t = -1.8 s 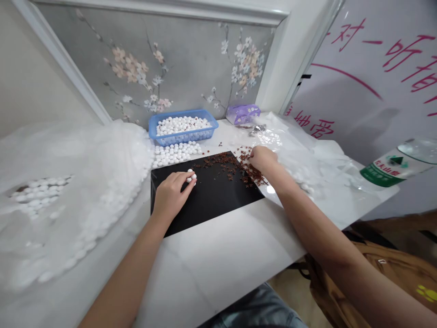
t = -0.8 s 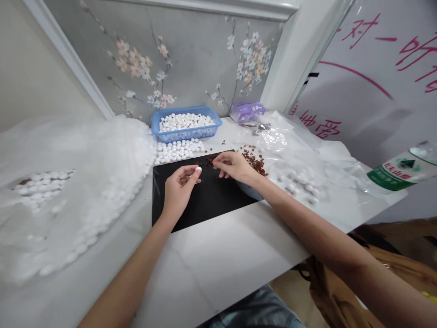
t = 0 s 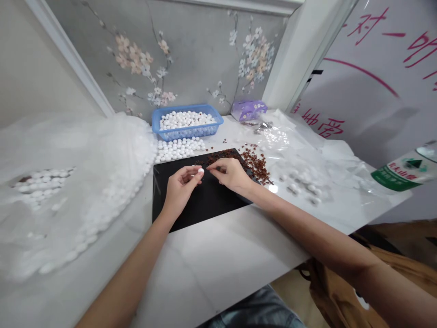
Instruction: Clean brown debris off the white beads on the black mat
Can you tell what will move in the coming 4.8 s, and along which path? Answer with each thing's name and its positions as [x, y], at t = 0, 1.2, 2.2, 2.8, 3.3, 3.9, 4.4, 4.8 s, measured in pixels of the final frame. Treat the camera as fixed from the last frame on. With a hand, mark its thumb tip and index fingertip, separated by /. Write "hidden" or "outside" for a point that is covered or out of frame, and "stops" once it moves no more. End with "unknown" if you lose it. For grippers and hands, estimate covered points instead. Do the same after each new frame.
right hand: [211, 171]/[205, 172] [210, 171]/[202, 165] [205, 177]/[204, 170] [205, 178]/[205, 172] stops

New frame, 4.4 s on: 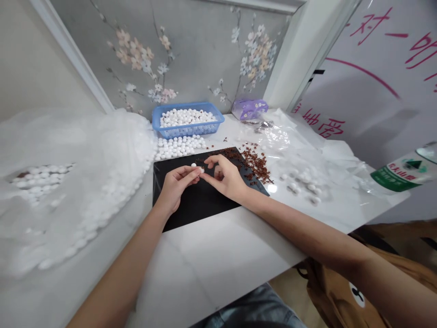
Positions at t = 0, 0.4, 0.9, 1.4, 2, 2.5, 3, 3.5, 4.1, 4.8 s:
white bead: [202, 170] [200, 171] [204, 153] hidden hidden hidden hidden hidden hidden hidden
left hand: [202, 171]/[200, 170] [201, 171]/[200, 172] [185, 163]/[179, 160] [193, 171]/[191, 172] [192, 172]/[188, 158] [188, 166]/[187, 160] [191, 168]/[186, 164] [195, 174]/[192, 169] stops
right hand: [202, 176]/[205, 167] [202, 176]/[204, 175] [196, 155]/[199, 154] [187, 155]/[191, 152] [207, 149]/[206, 157] [203, 160]/[199, 160] [205, 158]/[204, 159] [195, 162]/[196, 165] [194, 165]/[195, 167] [191, 172]/[192, 166]

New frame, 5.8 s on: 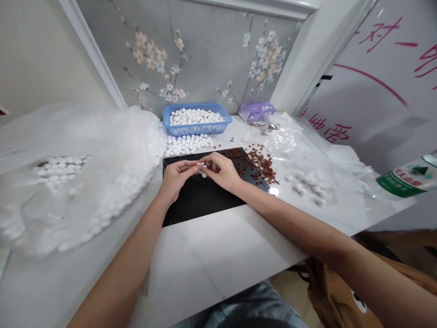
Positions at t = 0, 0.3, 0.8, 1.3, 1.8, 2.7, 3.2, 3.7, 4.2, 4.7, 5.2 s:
white bead: [200, 165] [203, 167] [214, 144] hidden hidden hidden hidden hidden hidden hidden hidden
white bead: hidden hidden hidden [194, 170] [193, 159] [196, 163] [197, 164] [198, 163] [197, 163] [198, 162] [212, 136]
left hand: [201, 166]/[200, 163] [202, 167]/[200, 164] [196, 162]/[197, 162] [195, 171]/[196, 167] [197, 162]/[195, 157] [200, 164]/[203, 165] [201, 165]/[203, 168] [200, 164]/[202, 166] [199, 164]/[201, 165] [199, 164]/[200, 166] [194, 163]/[191, 156]
right hand: [200, 168]/[199, 164] [201, 169]/[201, 166] [211, 146]/[213, 143] [205, 143]/[208, 146] [197, 151]/[200, 159] [196, 156]/[197, 157] [197, 158]/[198, 161] [200, 167]/[197, 160] [199, 167]/[197, 162] [197, 166]/[195, 163] [212, 140]/[213, 137]

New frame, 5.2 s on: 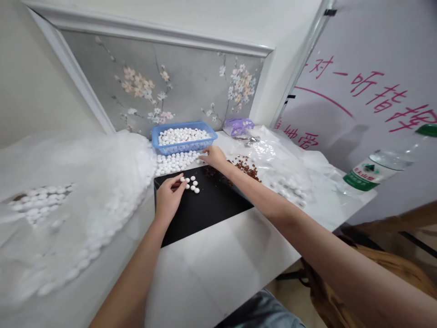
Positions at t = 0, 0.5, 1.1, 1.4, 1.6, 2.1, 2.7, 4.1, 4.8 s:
white bead: hidden [187, 182] [190, 178] [191, 178] [192, 178] [196, 182] stops
left hand: [186, 181]/[184, 173] [193, 185]/[190, 174] [196, 182]/[193, 177] [196, 182]/[193, 177] [196, 182]/[195, 178] [200, 185]/[197, 182] [199, 185]/[195, 181] [200, 186]/[197, 181] [201, 187]/[199, 182]
right hand: [202, 157]/[203, 153] [199, 169]/[202, 172] [216, 173]/[212, 172] [214, 170]/[213, 172] [202, 173]/[203, 176] [198, 178]/[200, 180] [202, 179]/[203, 176] [199, 182]/[203, 179] [198, 186]/[203, 182]

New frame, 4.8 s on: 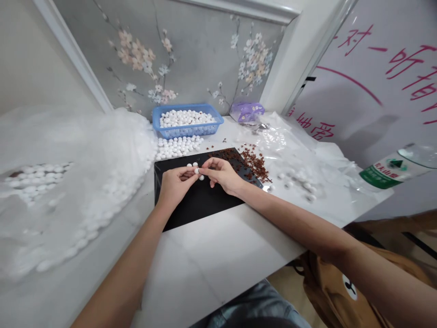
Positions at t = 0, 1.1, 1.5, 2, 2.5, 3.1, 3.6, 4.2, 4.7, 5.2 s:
white bead: [197, 170] [198, 147] hidden hidden hidden hidden hidden hidden hidden hidden
white bead: hidden hidden [188, 168] [189, 164] [192, 165] [195, 166] [195, 166] [196, 169] stops
left hand: [202, 174]/[200, 169] [182, 173]/[188, 169] [193, 169]/[192, 158] [191, 165]/[189, 160] [195, 167]/[191, 163] [197, 170]/[195, 165] [196, 168]/[195, 165] [196, 169]/[195, 167] [196, 171]/[195, 168] [194, 166]/[193, 164]
right hand: [199, 173]/[204, 169] [196, 149]/[198, 150] [190, 162]/[195, 168] [202, 168]/[201, 168] [203, 165]/[203, 166] [203, 165]/[202, 168] [199, 171]/[198, 167] [196, 172]/[196, 167] [195, 173]/[195, 169] [197, 172]/[197, 159]

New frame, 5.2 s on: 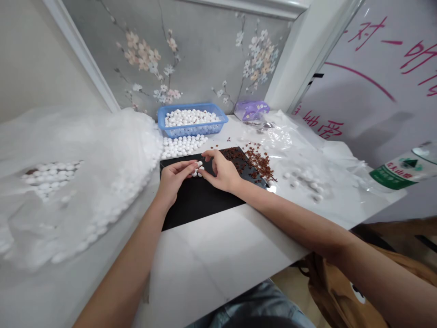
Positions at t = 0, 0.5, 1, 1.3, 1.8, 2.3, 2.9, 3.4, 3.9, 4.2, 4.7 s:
white bead: [201, 169] [199, 146] hidden hidden hidden hidden hidden hidden hidden hidden hidden
white bead: hidden hidden [195, 162] [199, 163] [199, 163] [199, 163] [201, 165] stops
left hand: [198, 164]/[197, 162] [190, 166]/[190, 165] [198, 165]/[195, 157] [202, 166]/[200, 163] [201, 165]/[199, 163] [202, 166]/[199, 163] [204, 167]/[201, 165] [208, 171]/[206, 168] [205, 169]/[204, 166] stops
right hand: [201, 170]/[202, 157] [196, 150]/[197, 146] [196, 160]/[196, 164] [220, 156]/[218, 154] [226, 157]/[225, 158] [213, 156]/[215, 156] [208, 161]/[208, 162] [209, 164]/[209, 165] [209, 164]/[208, 165] [208, 166]/[207, 166] [205, 171]/[204, 166]

